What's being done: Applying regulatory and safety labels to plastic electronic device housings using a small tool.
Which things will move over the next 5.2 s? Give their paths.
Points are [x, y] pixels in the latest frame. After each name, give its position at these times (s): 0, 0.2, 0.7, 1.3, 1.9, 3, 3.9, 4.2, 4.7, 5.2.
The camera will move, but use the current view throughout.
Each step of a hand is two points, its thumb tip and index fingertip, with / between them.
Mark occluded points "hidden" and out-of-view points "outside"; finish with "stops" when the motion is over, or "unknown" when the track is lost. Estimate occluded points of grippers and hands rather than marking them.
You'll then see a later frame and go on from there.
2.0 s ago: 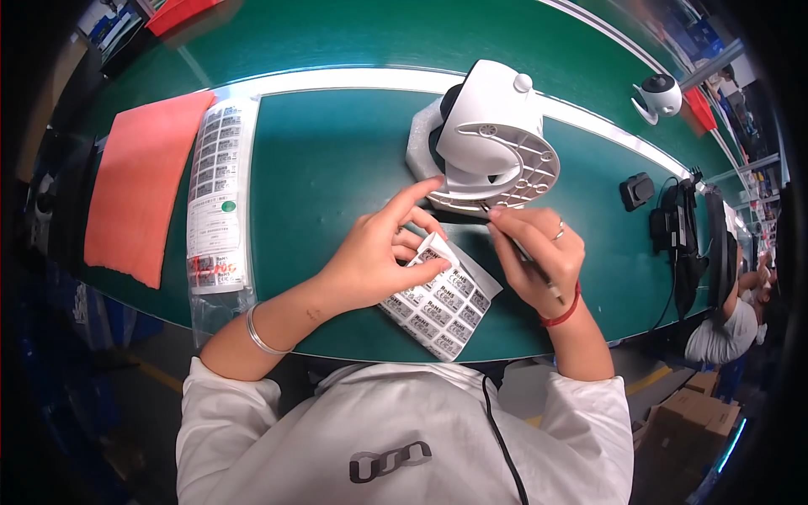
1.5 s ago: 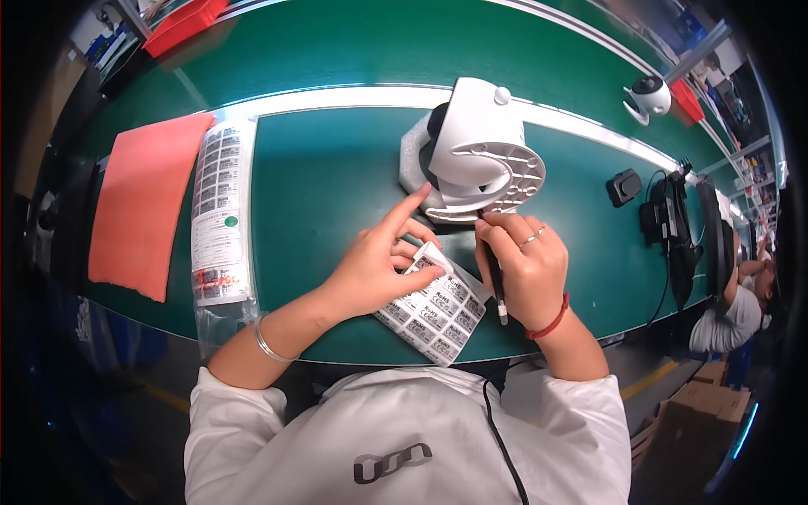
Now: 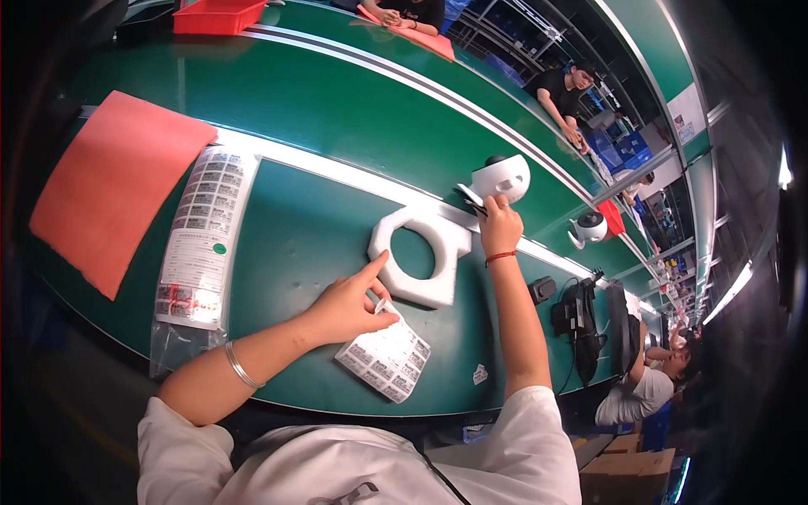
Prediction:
white plastic device housing: [500, 181] [498, 178] [501, 173] [516, 183] [602, 220] stops
black tweezers: [472, 207] [471, 200] [464, 189] [469, 202] [466, 233] [440, 337] [413, 346] [428, 344] stops
left hand: [395, 323]/[383, 258] [394, 323]/[382, 258] [391, 318]/[383, 254] [386, 318]/[380, 253] [386, 313]/[379, 256] [407, 325]/[406, 318] [379, 331]/[377, 322] [386, 331]/[383, 320] [395, 338]/[388, 326] [393, 344]/[387, 328]
right hand: [484, 209]/[489, 208] [468, 199]/[480, 191] [459, 189]/[477, 189] [468, 202]/[484, 198] [468, 237]/[478, 230] [419, 331]/[424, 324] [404, 337]/[410, 334] stops

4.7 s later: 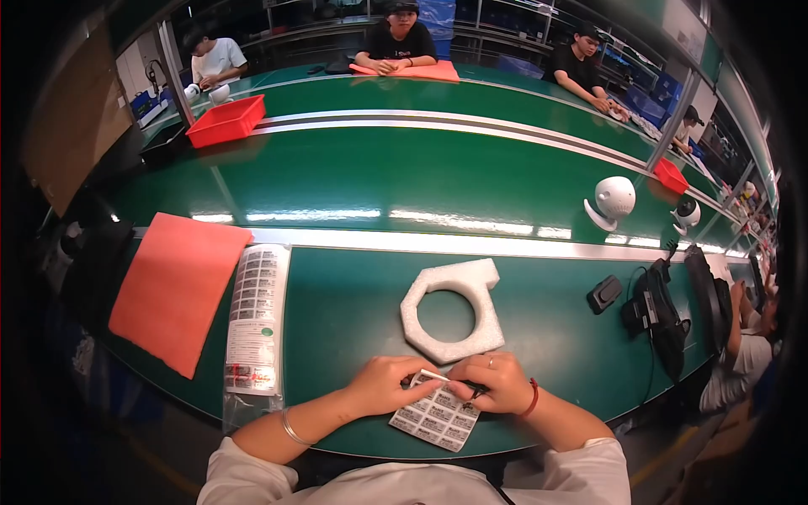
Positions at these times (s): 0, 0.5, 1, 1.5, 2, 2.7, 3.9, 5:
loose sheet of printed labels: [437, 412] [437, 414] [436, 414] [437, 414] [434, 416] [440, 384] [444, 305] [435, 309]
black tweezers: [476, 390] [477, 389] [477, 390] [479, 386] [475, 390] [508, 357] [548, 316] [528, 333]
left hand: [438, 387]/[434, 375] [438, 393]/[434, 377] [439, 389]/[435, 378] [440, 385]/[439, 377] [438, 388]/[442, 380] [420, 374]/[427, 362] [367, 304]/[371, 297] [364, 323]/[387, 302]
right hand: [453, 383]/[460, 381] [454, 384]/[458, 380] [453, 383]/[458, 380] [453, 383]/[457, 379] [450, 388]/[456, 384] [478, 367]/[471, 374] [510, 318]/[514, 293] [499, 324]/[506, 301]

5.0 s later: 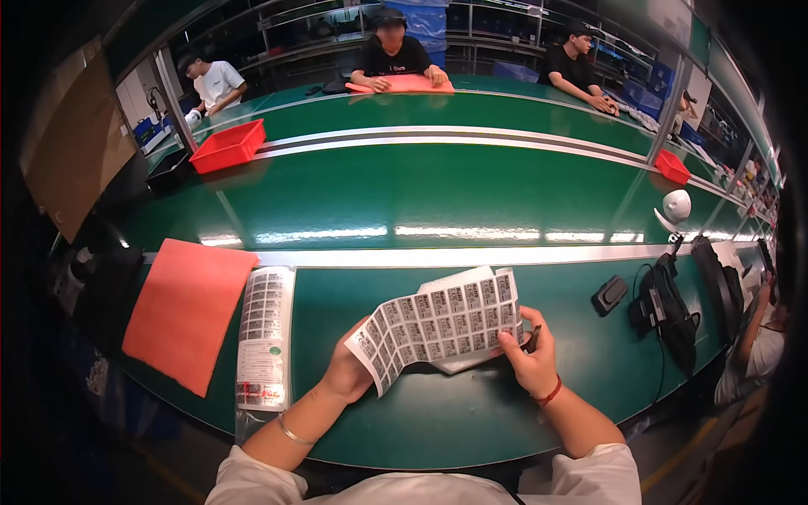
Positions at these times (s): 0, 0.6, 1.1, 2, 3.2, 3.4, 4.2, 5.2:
black tweezers: [530, 341] [531, 343] [520, 352] [526, 351] [511, 357] [512, 358] hidden [524, 355]
left hand: [366, 340]/[389, 318] [376, 356]/[385, 314] [401, 347]/[390, 322] [385, 332]/[377, 311] [411, 367]/[383, 313] [410, 362]/[385, 316] [394, 342]/[369, 307] [384, 336]/[371, 305]
right hand: [501, 334]/[507, 310] [505, 334]/[512, 307] [497, 347]/[504, 316] [493, 352]/[500, 324] [485, 358]/[495, 324] [485, 358]/[495, 324] unknown

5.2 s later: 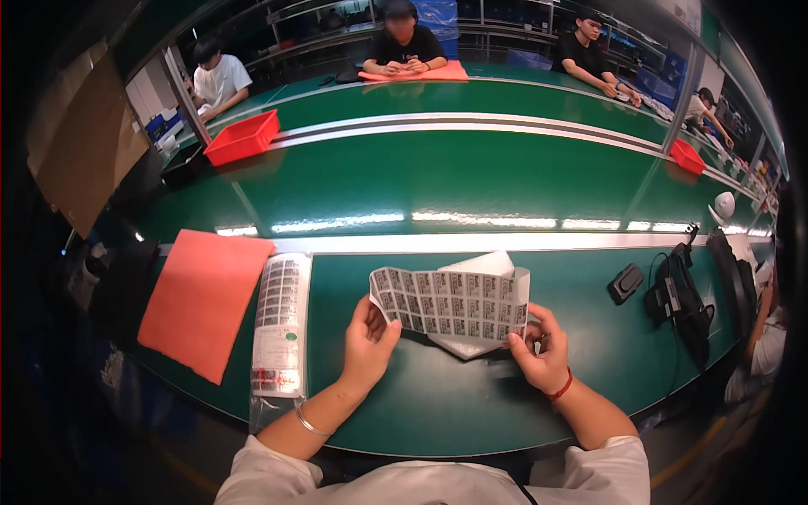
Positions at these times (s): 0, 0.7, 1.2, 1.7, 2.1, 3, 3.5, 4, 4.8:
loose sheet of printed labels: [449, 303] [444, 318] [445, 333] [449, 345] [450, 341] [462, 360] [450, 357] [436, 376] [448, 359]
black tweezers: [537, 343] [541, 343] [536, 346] [538, 347] [542, 340] [545, 330] [535, 340] [517, 368] [519, 367]
left hand: [397, 323]/[384, 292] [372, 311]/[385, 297] [368, 308]/[388, 293] [392, 315]/[397, 310] [388, 316]/[395, 304] [407, 347]/[404, 331] [391, 331]/[398, 317] [395, 322]/[400, 324] [401, 324]/[405, 321]
right hand: [509, 338]/[519, 306] [510, 338]/[518, 308] [509, 345]/[504, 327] [507, 351]/[502, 346] [514, 345]/[508, 345] [526, 343]/[505, 339] [518, 357]/[500, 352] [497, 399]/[480, 384] [494, 394]/[480, 375]

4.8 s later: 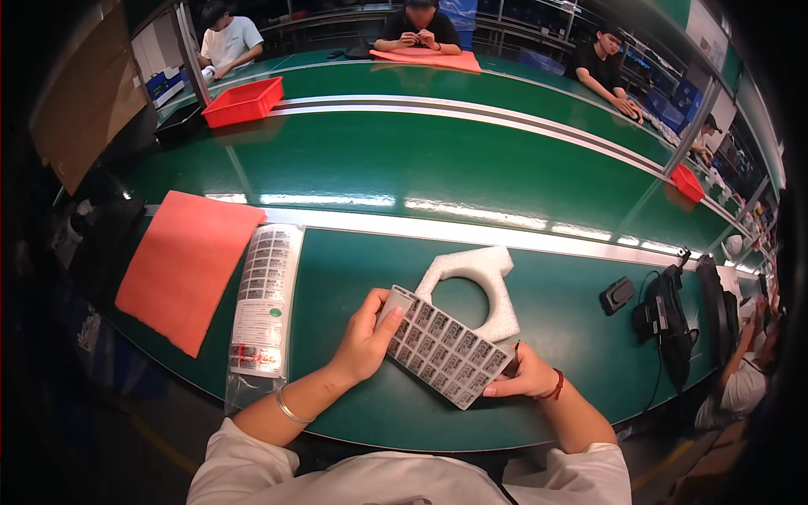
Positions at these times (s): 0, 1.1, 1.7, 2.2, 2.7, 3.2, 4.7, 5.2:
loose sheet of printed labels: [442, 350] [410, 362] [404, 331] [411, 363] [402, 352] hidden [456, 365] [440, 349]
black tweezers: [511, 365] [497, 365] [498, 319] [482, 330] [461, 356] [459, 331] [526, 364] [512, 373]
left hand: [397, 308]/[400, 306] [372, 299]/[390, 284] [350, 274]/[345, 252] [389, 294]/[387, 278] [347, 292]/[354, 280] [341, 297]/[343, 290] [449, 375]/[443, 346] [443, 350]/[435, 330]
right hand: [485, 389]/[472, 369] [471, 399]/[459, 387] [469, 353]/[464, 351] [462, 363]/[461, 347] [447, 377]/[460, 357] [439, 327]/[477, 328] [493, 363]/[505, 358] [481, 372]/[488, 368]

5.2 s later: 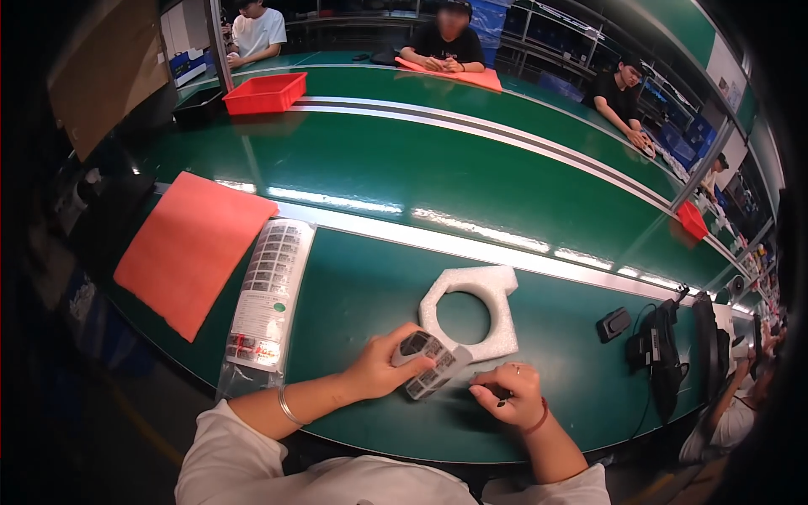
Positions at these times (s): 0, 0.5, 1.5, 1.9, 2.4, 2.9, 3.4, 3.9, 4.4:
loose sheet of printed labels: [431, 364] [431, 369] [440, 388] [437, 377] [445, 398] [433, 387] [436, 399] stops
black tweezers: [500, 394] [504, 388] [486, 395] [486, 395] [486, 397] [472, 399] [476, 401] [472, 416] [470, 408]
left hand: [433, 365]/[428, 344] [421, 361]/[429, 344] [445, 408]/[444, 378] [425, 395]/[440, 362] [431, 414]/[430, 391] [433, 402]/[444, 377] [435, 416]/[446, 401] [437, 407]/[445, 389] [441, 415]/[436, 385]
right hand: [469, 390]/[477, 387] [475, 382]/[481, 382] [459, 399]/[468, 383] [459, 398]/[463, 375] [464, 401]/[462, 372] [454, 404]/[461, 388] [453, 409]/[457, 391] [450, 421]/[458, 399] [448, 418]/[458, 399]

